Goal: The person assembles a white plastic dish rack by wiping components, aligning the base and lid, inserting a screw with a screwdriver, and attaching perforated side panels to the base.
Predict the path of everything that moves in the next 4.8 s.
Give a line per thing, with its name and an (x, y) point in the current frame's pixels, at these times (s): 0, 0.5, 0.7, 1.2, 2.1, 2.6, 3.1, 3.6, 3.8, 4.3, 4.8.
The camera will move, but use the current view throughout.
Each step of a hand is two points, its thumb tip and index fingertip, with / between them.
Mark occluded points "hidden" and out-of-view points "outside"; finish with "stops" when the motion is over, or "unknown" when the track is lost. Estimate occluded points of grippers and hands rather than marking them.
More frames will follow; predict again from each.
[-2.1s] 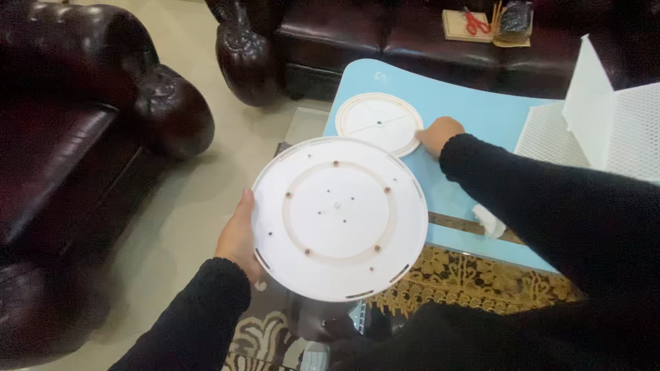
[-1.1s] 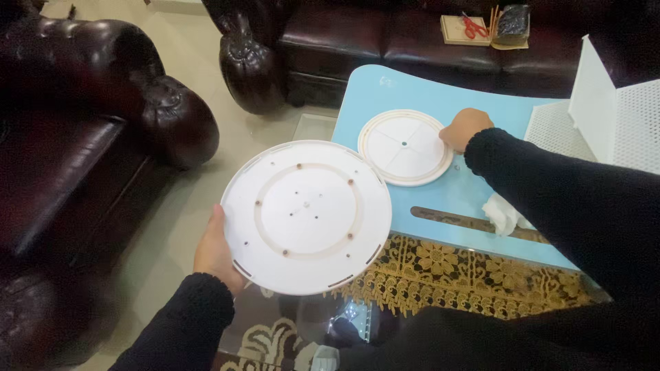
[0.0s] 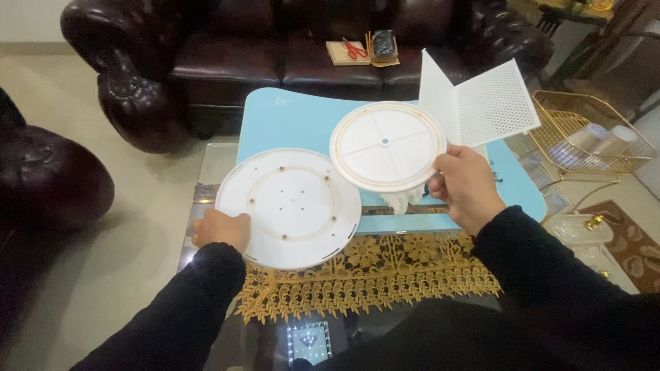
large white round base: (290, 207) (305, 219) (305, 219) (295, 208) (291, 209) (293, 216) stops
small white round disc: (388, 145) (317, 161) (313, 176) (356, 183) (346, 186) (301, 185) (299, 197) (303, 199) (304, 201) (302, 203) (298, 205)
left hand: (243, 221)/(225, 221) (254, 146)/(276, 165) (269, 185)/(265, 184) (268, 214)/(227, 188) (265, 214)/(255, 196) (252, 188)/(250, 184) (254, 206)/(252, 205) (260, 210)/(254, 205) (260, 213)/(254, 208) (260, 214)/(250, 189) (255, 214)/(250, 189)
right hand: (436, 163)/(431, 155) (371, 176)/(365, 162) (371, 184)/(372, 164) (398, 194)/(392, 193) (389, 193)/(385, 188) (343, 190)/(347, 180) (340, 202)/(347, 179) (345, 209)/(352, 183) (344, 212)/(352, 184) (343, 214)/(346, 182) (375, 166)/(374, 164)

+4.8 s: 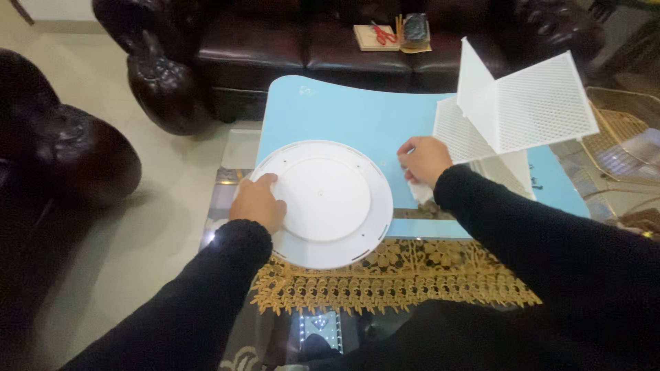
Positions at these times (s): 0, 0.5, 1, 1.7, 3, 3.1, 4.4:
small metal screw: (397, 152) (397, 152) (397, 152) (397, 152) (314, 197) stops
left hand: (277, 203)/(272, 177) (285, 187)/(275, 162) (295, 203)/(297, 187) (294, 207)/(303, 193) (301, 208)/(309, 198) (303, 208)/(311, 201) (314, 200)/(310, 198)
right hand: (402, 159)/(401, 157) (382, 170)/(387, 167) (343, 185)/(346, 186) (324, 180)/(324, 180) (325, 200)/(327, 199) (322, 201)/(325, 199) (467, 178)/(467, 180)

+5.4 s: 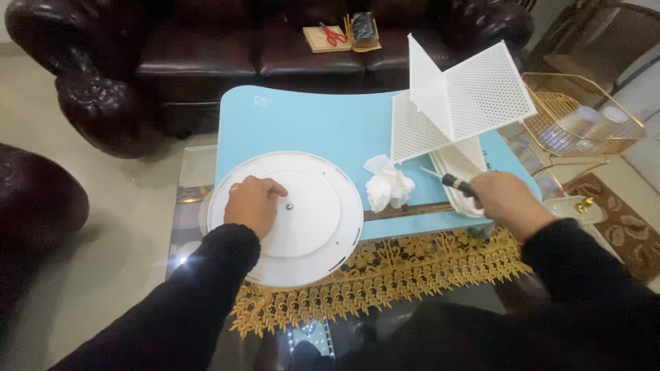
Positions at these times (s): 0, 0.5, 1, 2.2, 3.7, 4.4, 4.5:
black-handled screwdriver: (453, 182) (326, 178) (298, 172) (291, 175) (290, 175) (282, 177) (283, 174)
left hand: (275, 196)/(283, 196) (275, 207)/(282, 192) (291, 221)/(289, 193) (291, 219)/(295, 192) (306, 168)/(302, 165) (297, 171)/(297, 159) (299, 173)/(296, 163)
right hand: (479, 198)/(476, 196) (343, 153)/(347, 153) (318, 146)/(323, 145) (305, 159)/(316, 148) (297, 178)/(306, 149) (285, 156)/(304, 148) (281, 155)/(310, 150)

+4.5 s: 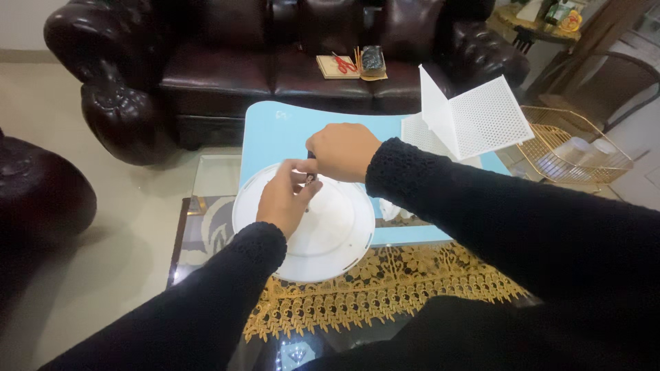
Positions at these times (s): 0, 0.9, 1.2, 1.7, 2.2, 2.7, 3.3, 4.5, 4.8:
black-handled screwdriver: (310, 179) (318, 172) (317, 177) (316, 177) (317, 175) (336, 195) (315, 198) stops
left hand: (317, 184)/(313, 175) (320, 183)/(312, 178) (320, 185)/(316, 179) (320, 182)/(320, 177) (322, 178)/(317, 181) (276, 204)/(252, 177) (306, 237)/(290, 196) (308, 233)/(291, 194) (308, 231)/(290, 193)
right hand: (301, 166)/(328, 164) (324, 174)/(337, 159) (317, 172)/(329, 164) (317, 169)/(326, 160) (316, 178)/(324, 164) (347, 197)/(354, 186) (318, 200)/(322, 181) (321, 195)/(333, 189) (320, 196)/(329, 181)

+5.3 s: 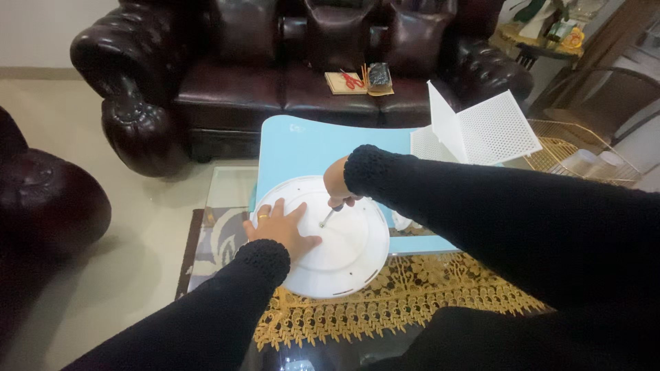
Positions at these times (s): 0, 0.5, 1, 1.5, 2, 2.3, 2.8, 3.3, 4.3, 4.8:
large white round base: (321, 236) (321, 236) (314, 238) (318, 227) stops
black-handled screwdriver: (336, 207) (343, 189) (374, 208) (373, 194) (410, 202) (361, 196) (370, 184) (387, 199) stops
white perforated cross-shaped divider: (470, 131) (470, 131) (470, 131) (470, 131) (470, 131) (470, 131) (470, 131) (464, 134) (522, 111) (443, 106)
left hand: (320, 243)/(302, 205) (314, 235)/(298, 199) (282, 212)/(276, 202) (285, 209)/(279, 212) (412, 206)/(415, 215) (366, 178)/(353, 190) (370, 188)/(354, 186) (444, 213)/(439, 207) (447, 213)/(430, 214) (323, 164)/(319, 165)
right hand: (334, 206)/(348, 207) (347, 190)/(367, 187) (367, 213)/(360, 218) (371, 203)/(364, 210) (409, 222)/(397, 219) (462, 222)/(446, 218) (512, 149)/(485, 163) (485, 141)/(472, 148) (541, 130)/(524, 132) (469, 144)/(451, 142)

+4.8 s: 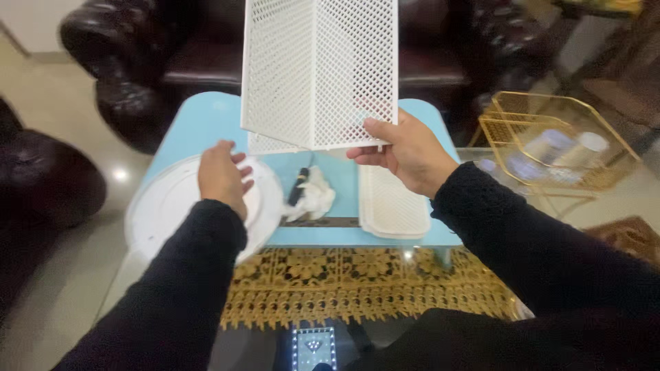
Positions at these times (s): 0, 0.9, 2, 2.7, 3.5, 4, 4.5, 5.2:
large white round base: (196, 211) (196, 211) (215, 207) (166, 130) (245, 192) (239, 200) (229, 210) (230, 209)
small white round disc: (189, 206) (189, 206) (209, 202) hidden hidden hidden hidden hidden
white perforated cross-shaped divider: (318, 74) (215, 90) (237, 57) (340, 29) (271, 85) (255, 110) (220, 131) (232, 136)
left hand: (225, 141)/(235, 141) (157, 156)/(149, 139) (216, 253)/(240, 217) (157, 157)/(160, 135) (205, 207)/(196, 211) (193, 196)/(190, 189) (196, 203)/(204, 198) (196, 246)/(205, 212)
right hand: (368, 119)/(356, 117) (294, 138)/(297, 136) (292, 86)/(298, 81) (382, 48)/(387, 35) (322, 123)/(319, 117) (296, 143)/(296, 139) (258, 161)/(260, 153) (275, 167)/(276, 162)

